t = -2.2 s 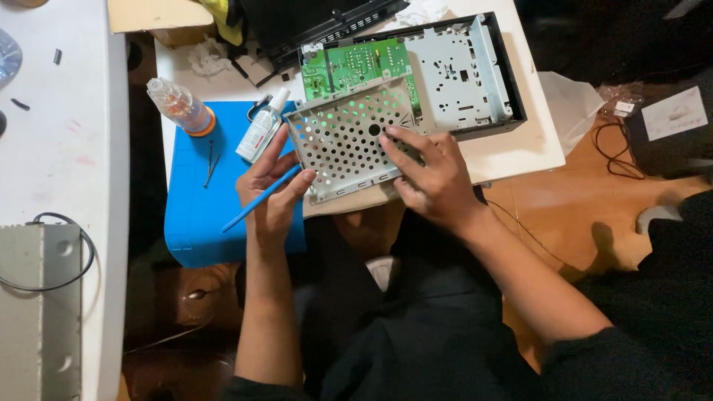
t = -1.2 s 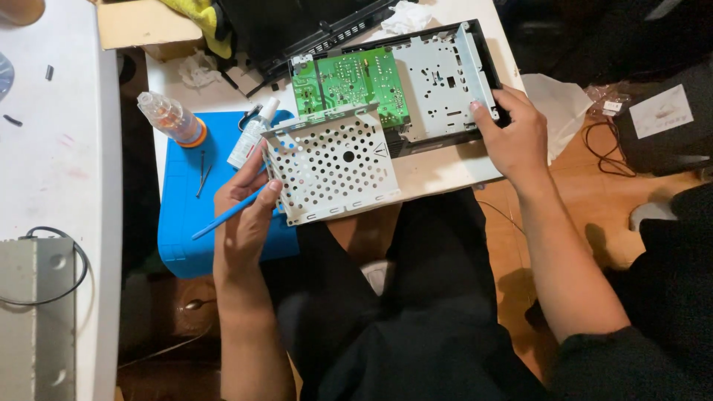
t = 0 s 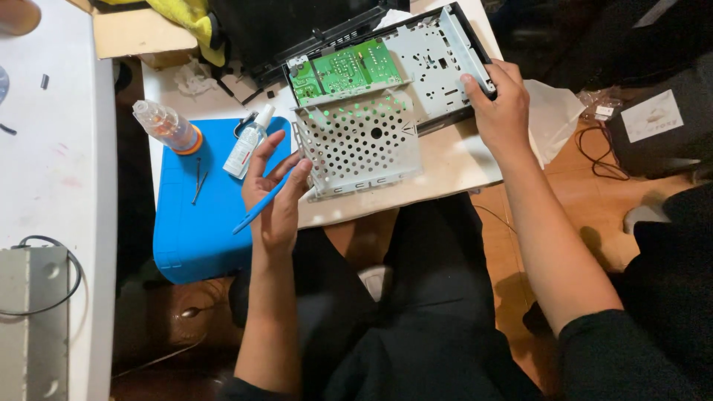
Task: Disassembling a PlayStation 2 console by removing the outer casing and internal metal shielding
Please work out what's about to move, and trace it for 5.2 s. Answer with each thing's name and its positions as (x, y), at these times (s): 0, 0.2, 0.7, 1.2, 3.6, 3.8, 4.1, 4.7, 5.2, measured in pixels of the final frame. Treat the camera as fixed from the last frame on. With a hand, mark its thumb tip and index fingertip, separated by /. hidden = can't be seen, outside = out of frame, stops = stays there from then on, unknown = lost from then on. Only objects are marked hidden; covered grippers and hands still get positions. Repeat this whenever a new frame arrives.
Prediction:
perforated metal shield: (359, 140) (343, 117) (333, 96) stops
open console with green circuit board: (392, 72) (393, 81) stops
blue-handled brush: (267, 199) (261, 193) (262, 179) (307, 175) (310, 168) (310, 169) (306, 166) (299, 162) (280, 162)
left hand: (307, 167)/(282, 136) (297, 151)/(267, 128) (273, 150)/(266, 128) (296, 172)/(293, 141) (328, 194)/(326, 185) (325, 186)/(324, 182) (321, 186)/(323, 180) (295, 171)/(302, 159) (287, 161)/(297, 149)
right hand: (465, 80)/(474, 71) (463, 81)/(478, 68) (436, 126)/(472, 66) (432, 119)/(493, 70) unknown

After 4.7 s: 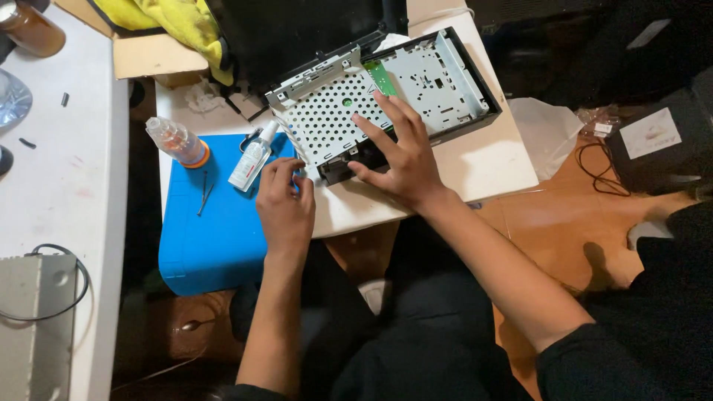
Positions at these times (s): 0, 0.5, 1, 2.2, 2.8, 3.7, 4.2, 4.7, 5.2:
perforated metal shield: (332, 109) (332, 109) (332, 109) (332, 109) (332, 109) (332, 109) (333, 95) (333, 110) (348, 195)
blue-handled brush: (300, 169) (280, 169) (255, 155) (238, 159) (212, 184) (245, 140) stops
small clear spray bottle: (253, 159) (253, 159) (253, 159) (259, 154) (274, 177) (336, 186) (276, 194) (262, 150) (263, 173)
left hand: (296, 179)/(303, 167) (289, 170)/(299, 158) (267, 179)/(273, 153) (264, 171)/(253, 180) (277, 191)/(245, 196) (306, 191)/(294, 156) (303, 196)/(294, 188) (291, 138)/(280, 143) (307, 178)/(287, 170)
right hand: (346, 160)/(352, 116) (340, 166)/(348, 109) (348, 163)/(361, 110) (364, 143)/(377, 116) (365, 155)/(371, 133) (335, 189)/(338, 174) (336, 158)/(338, 130) (330, 164)/(321, 145) (397, 126)/(389, 115)

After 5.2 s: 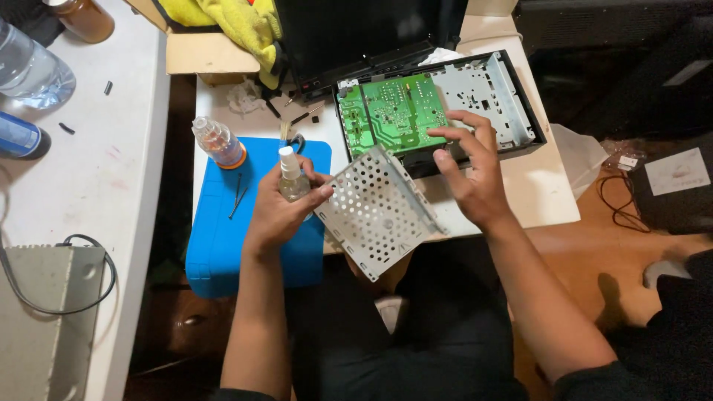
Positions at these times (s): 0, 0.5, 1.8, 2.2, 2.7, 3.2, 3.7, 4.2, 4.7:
perforated metal shield: (377, 212) (378, 220) (389, 197) (403, 190) (429, 170) stops
small clear spray bottle: (293, 180) (298, 183) (299, 187) (315, 187) (295, 102) (316, 89) (265, 63) (240, 57) (236, 2)
black plastic console cover: (371, 37) (371, 37) (371, 37) (371, 37) (371, 37) (403, 50) (401, 24) (343, 11) (314, 15)
left hand: (335, 190)/(315, 179) (338, 200)/(321, 184) (333, 188)/(318, 184) (349, 210)/(333, 189) (310, 122)/(310, 64) (319, 87)/(312, 68) (286, 66)/(277, 52) (277, 49)/(263, 45) outside/(254, 0)
right hand: (438, 148)/(429, 135) (412, 176)/(450, 132) (448, 171)/(442, 155) (440, 168)/(441, 158) (474, 148)/(480, 153) stops

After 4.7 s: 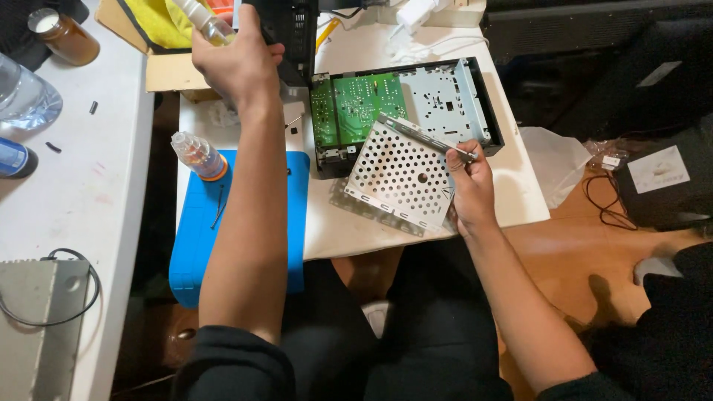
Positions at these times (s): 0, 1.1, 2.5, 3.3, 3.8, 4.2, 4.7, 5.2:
perforated metal shield: (405, 174) (401, 160) (401, 154) (442, 120) (444, 118) (443, 120) (428, 121) (428, 121)
small clear spray bottle: (209, 23) (191, 88) (242, 90) (267, 123) (273, 123) stops
black plastic console cover: (281, 33) (233, 30) (231, 36) (231, 36) (241, 31) (245, 30) (238, 37) (380, 88)
left hand: (244, 10)/(227, 21) (184, 42)/(190, 57) (285, 92)/(274, 75) (319, 119)/(305, 96) (230, 43)/(203, 63) (216, 46)/(224, 57) (207, 71)/(196, 56) (290, 133)/(266, 80)
right hand: (450, 155)/(455, 160) (452, 151)/(456, 155) (444, 165)/(466, 153) (474, 151)/(511, 133) (466, 157)/(506, 136) (465, 158)/(509, 139) (493, 182)/(519, 169) (447, 123)/(435, 102)

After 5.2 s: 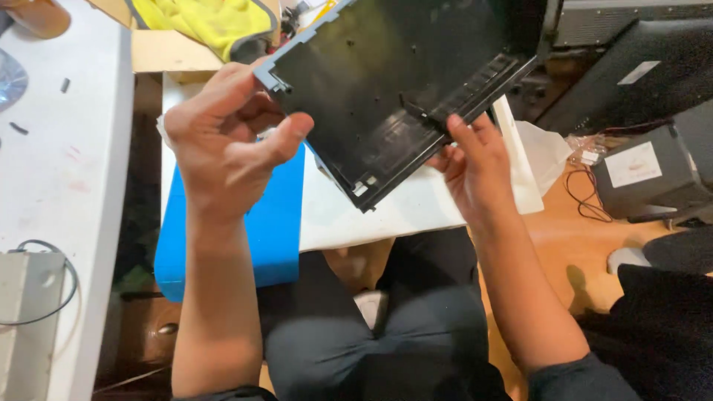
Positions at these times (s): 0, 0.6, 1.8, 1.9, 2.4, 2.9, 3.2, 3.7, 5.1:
perforated metal shield: (454, 114) (454, 114) (454, 114) (454, 114) (454, 114) (454, 114) (454, 114) (465, 101) (495, 97)
black plastic console cover: (407, 78) (426, 99) (425, 90) (414, 88) (404, 90) (382, 80) (255, 25) outside outside
left hand: (310, 121)/(285, 63) (321, 184)/(309, 105) (318, 160)/(277, 75) (306, 143)/(260, 57) (274, 123)/(299, 111) (267, 117)/(276, 100) (185, 54)/(175, 45) (184, 28)/(169, 29) (238, 50)/(190, 16)
right hand: (459, 119)/(445, 98) (454, 139)/(456, 125) (466, 130)/(451, 127) (479, 126)/(455, 124) (436, 153)/(479, 83) (452, 145)/(474, 106) (427, 156)/(445, 133) (421, 150)/(421, 133) (420, 157)/(421, 128)

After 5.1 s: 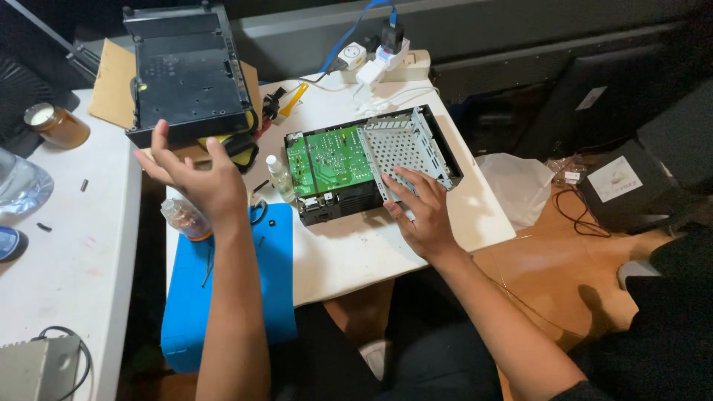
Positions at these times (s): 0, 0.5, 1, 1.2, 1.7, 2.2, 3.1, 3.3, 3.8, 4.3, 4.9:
perforated metal shield: (405, 154) (416, 156) (408, 162) (399, 161) (396, 158) (404, 158) (374, 176) (365, 178) (352, 185) (350, 208) (335, 216)
small clear spray bottle: (281, 180) (281, 180) (281, 180) (281, 180) (278, 179) (266, 190) (278, 210) (303, 217) (314, 224) (309, 230) (322, 238)
left hand: (215, 142)/(172, 126) (295, 202)/(268, 172) (297, 193)/(298, 184) (271, 197)/(263, 184) (286, 187)/(267, 164) (279, 193)/(269, 176) (291, 209)/(280, 174) (311, 217)/(328, 191) (312, 221)/(333, 195) (312, 218)/(315, 192) (328, 227)/(334, 211)
right hand: (384, 203)/(381, 178) (385, 199)/(383, 174) (383, 199)/(381, 171) (382, 202)/(380, 174) (433, 181)/(447, 173) (438, 175)/(446, 182) (416, 209)/(443, 213) (403, 215)/(433, 218) (395, 229)/(425, 228) (409, 238)/(432, 235) (397, 239)/(418, 231)

